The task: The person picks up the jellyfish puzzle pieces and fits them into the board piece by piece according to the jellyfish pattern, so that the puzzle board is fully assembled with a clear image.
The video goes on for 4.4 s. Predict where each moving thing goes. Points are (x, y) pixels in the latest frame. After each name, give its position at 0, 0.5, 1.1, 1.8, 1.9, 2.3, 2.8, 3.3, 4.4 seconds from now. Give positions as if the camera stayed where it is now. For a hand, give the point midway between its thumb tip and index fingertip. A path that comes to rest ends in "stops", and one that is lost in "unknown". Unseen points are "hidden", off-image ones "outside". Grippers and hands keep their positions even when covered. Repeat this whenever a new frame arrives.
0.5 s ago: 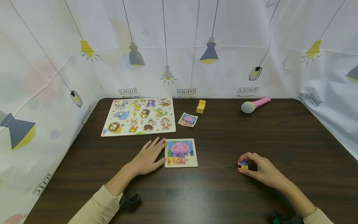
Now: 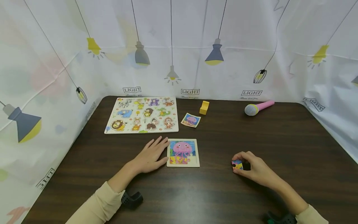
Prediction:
small colorful jellyfish puzzle piece: (237, 165) (220, 157) (203, 154) (193, 158) (192, 158) (191, 157) (191, 159) (191, 159) hidden
right hand: (237, 164) (222, 157) (206, 154) (197, 157) (196, 157) (195, 157) (196, 159) (196, 156) unknown

